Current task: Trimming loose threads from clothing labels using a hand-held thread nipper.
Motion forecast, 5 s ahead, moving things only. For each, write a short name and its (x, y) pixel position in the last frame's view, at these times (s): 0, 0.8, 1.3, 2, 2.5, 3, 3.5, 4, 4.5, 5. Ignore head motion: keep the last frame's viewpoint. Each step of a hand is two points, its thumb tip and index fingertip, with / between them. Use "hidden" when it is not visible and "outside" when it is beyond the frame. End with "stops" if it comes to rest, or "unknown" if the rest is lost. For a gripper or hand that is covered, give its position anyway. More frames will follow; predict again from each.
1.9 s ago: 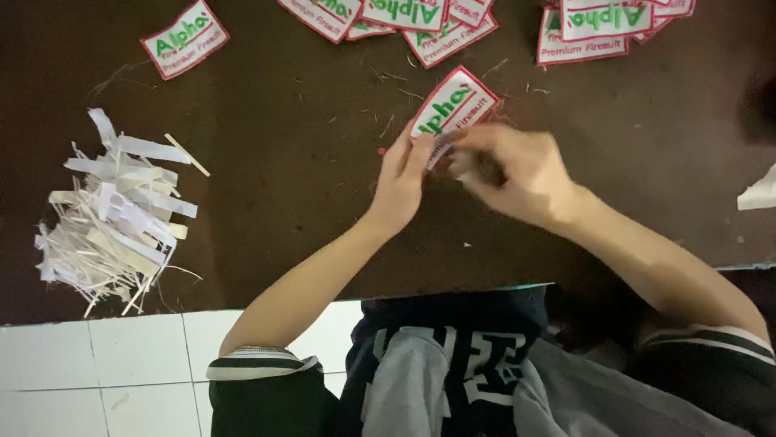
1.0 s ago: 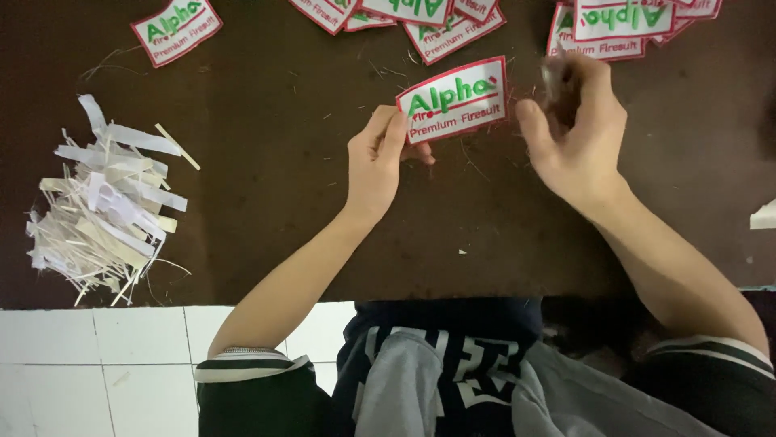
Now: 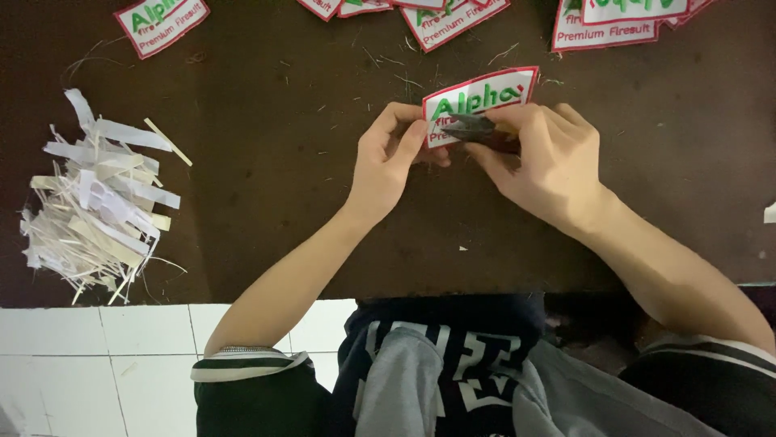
white Alpha label with red border: (479, 107) (481, 119) (485, 124) (480, 134) (480, 142) (481, 148) (479, 149) (476, 138) (484, 115) (488, 113)
metal thread nipper: (484, 131) (473, 133) (522, 114) (488, 132) (485, 131) (483, 134) (479, 136) (489, 130) stops
left hand: (420, 124)/(434, 120) (438, 140)/(440, 131) (430, 151)/(451, 128) (432, 131)/(440, 131) (431, 134)/(439, 136) (437, 140)/(443, 139) (430, 138)/(442, 140) (427, 135)/(437, 133) (435, 136)/(437, 131) (439, 140)/(443, 128)
right hand: (475, 140)/(490, 112) (474, 143)/(483, 122) (494, 113)/(514, 101) (470, 133)/(503, 117) (459, 135)/(498, 121) (469, 138)/(494, 131) (462, 147)/(493, 130) (474, 134)/(499, 126) (464, 140)/(499, 123) (472, 136)/(503, 120)

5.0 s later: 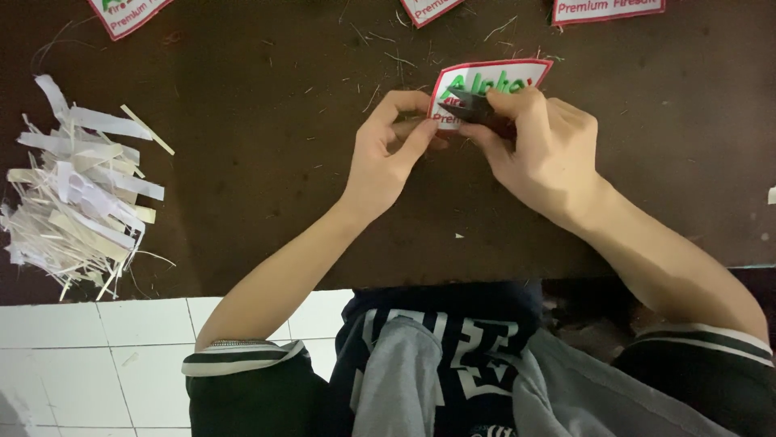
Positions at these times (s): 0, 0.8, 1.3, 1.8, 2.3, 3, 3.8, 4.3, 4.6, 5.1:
white Alpha label with red border: (485, 95) (482, 90) (482, 91) (485, 94) (478, 87) (481, 95) (475, 85) (467, 102) (462, 97) (459, 82)
metal thread nipper: (480, 112) (476, 114) (474, 118) (515, 101) (536, 96) (477, 119) (555, 98) (544, 89) (556, 84) (475, 123)
left hand: (434, 124)/(438, 112) (426, 120)/(433, 114) (428, 121)/(434, 119) (424, 120)/(431, 118) (416, 113)/(423, 109) (428, 121)/(437, 118) (414, 111)/(421, 106) (382, 98)/(415, 114) (417, 108)/(420, 104) (416, 109)/(409, 101)
right hand: (468, 119)/(501, 102) (469, 131)/(500, 106) (460, 127)/(489, 118) (489, 123)/(526, 97) (504, 105)/(554, 61) (459, 127)/(493, 114) (495, 117)/(553, 44) (500, 88)/(560, 110) (517, 76)/(537, 65) (460, 129)/(490, 120)

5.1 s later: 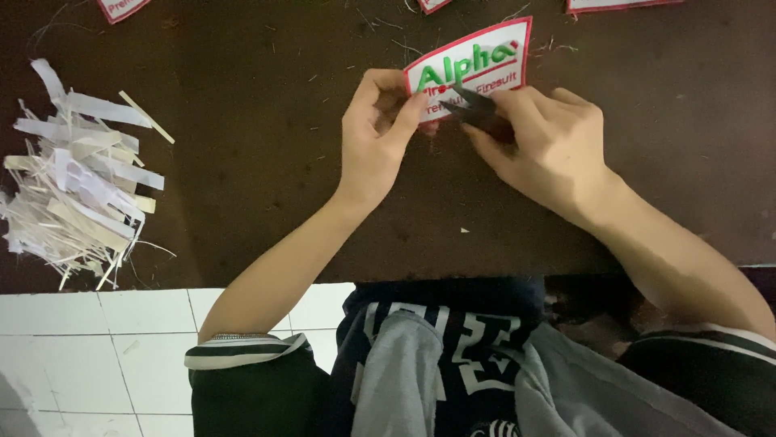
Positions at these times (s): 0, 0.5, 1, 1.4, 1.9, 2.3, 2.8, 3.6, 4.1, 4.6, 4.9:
white Alpha label with red border: (469, 72) (472, 61) (474, 58) (476, 65) (475, 67) (458, 78) (461, 74) (460, 63) (478, 71) (488, 96) (492, 103)
metal thread nipper: (484, 114) (488, 109) (487, 114) (477, 122) (476, 123) (498, 108) (490, 106) (512, 107) (467, 154) (468, 180) (481, 143)
left hand: (425, 99)/(417, 91) (424, 101)/(420, 96) (420, 96)/(419, 89) (428, 100)/(427, 94) (432, 99)/(429, 98) (415, 95)/(412, 84) (421, 102)/(421, 86) (411, 95)/(433, 77) (435, 109)/(451, 98) (440, 115)/(447, 121) (444, 118)/(450, 128)
right hand: (468, 121)/(500, 112) (471, 126)/(501, 108) (474, 132)/(499, 108) (460, 134)/(494, 131) (469, 133)/(488, 127) (486, 120)/(506, 105) (482, 122)/(501, 103) (495, 121)/(519, 93) (478, 132)/(468, 124) (462, 153)/(457, 160) (461, 144)/(459, 145)

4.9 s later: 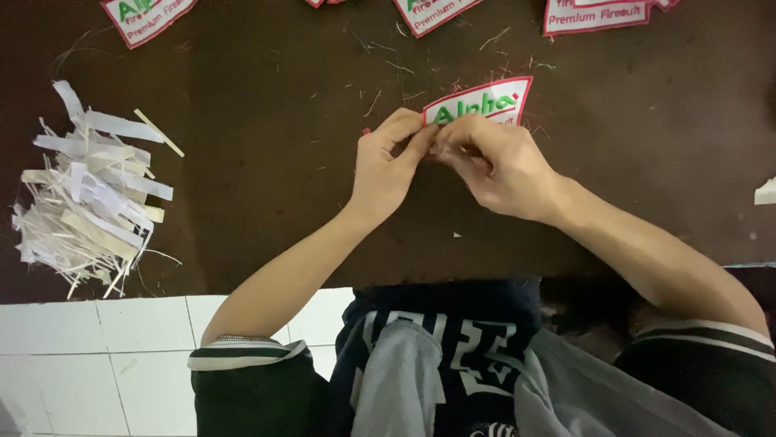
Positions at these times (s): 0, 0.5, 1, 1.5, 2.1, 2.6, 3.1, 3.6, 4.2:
white Alpha label with red border: (477, 115) (483, 127) (445, 65) (438, 64) (438, 67) (437, 65) (450, 76) stops
metal thread nipper: (468, 152) (482, 132) (478, 137) (467, 144) stops
left hand: (433, 129)/(440, 139) (441, 138)/(453, 137) (417, 110)/(421, 99) (420, 114)/(410, 99) (421, 118)/(411, 106) (419, 117)/(407, 106) (419, 119)/(411, 108) stops
right hand: (450, 153)/(448, 154) (450, 151)/(453, 152) (471, 154)/(478, 127) (459, 158)/(475, 143) (461, 151)/(478, 137) (456, 152)/(476, 136) (459, 151)/(469, 138) (455, 144)/(486, 149) (457, 146)/(479, 148)

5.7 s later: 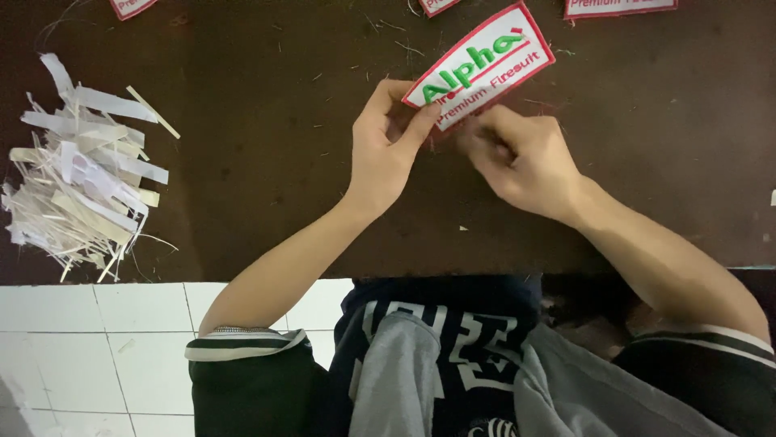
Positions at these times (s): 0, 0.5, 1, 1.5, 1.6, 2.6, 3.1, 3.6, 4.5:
white Alpha label with red border: (480, 68) (471, 66) (448, 86) (438, 83) (439, 83) (444, 89) (442, 85) (448, 88) (401, 91)
metal thread nipper: (492, 148) (572, 69) (530, 107) (490, 111) (490, 110) (480, 123) (480, 122) (524, 91) (498, 113)
left hand: (435, 108)/(429, 101) (428, 104)/(425, 91) (426, 100)/(444, 117) (429, 103)/(437, 119) (435, 106)/(439, 119) (435, 110)/(443, 121) (430, 112)/(438, 122) (437, 126)/(449, 142) (410, 105)/(428, 107)
right hand: (476, 141)/(481, 145) (531, 72)/(534, 40) (495, 105)/(513, 100) (481, 121)/(500, 102) (477, 124)/(500, 104) (471, 137)/(486, 112) (473, 131)/(487, 118) (493, 94)/(528, 121) (485, 122)/(498, 103)

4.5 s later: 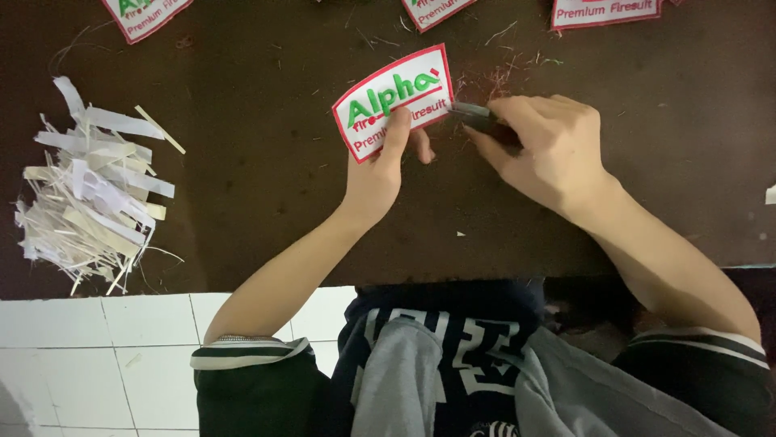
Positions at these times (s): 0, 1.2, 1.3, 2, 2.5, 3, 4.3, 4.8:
white Alpha label with red border: (394, 102) (398, 107) (399, 107) (404, 111) (408, 117) (405, 118) (397, 133) (404, 135)
left hand: (403, 115)/(421, 117) (407, 123)/(422, 109) (408, 122)/(421, 108) (421, 120)/(428, 146) (423, 126)/(434, 132) (421, 127)/(426, 135) (430, 135)/(432, 124) (435, 142)/(435, 128)
right hand: (477, 130)/(489, 110) (474, 133)/(485, 116) (473, 133)/(487, 114) (473, 117)/(504, 114) (472, 127)/(498, 118) (474, 120)/(501, 116) (472, 130)/(491, 120) (461, 139)/(480, 117)

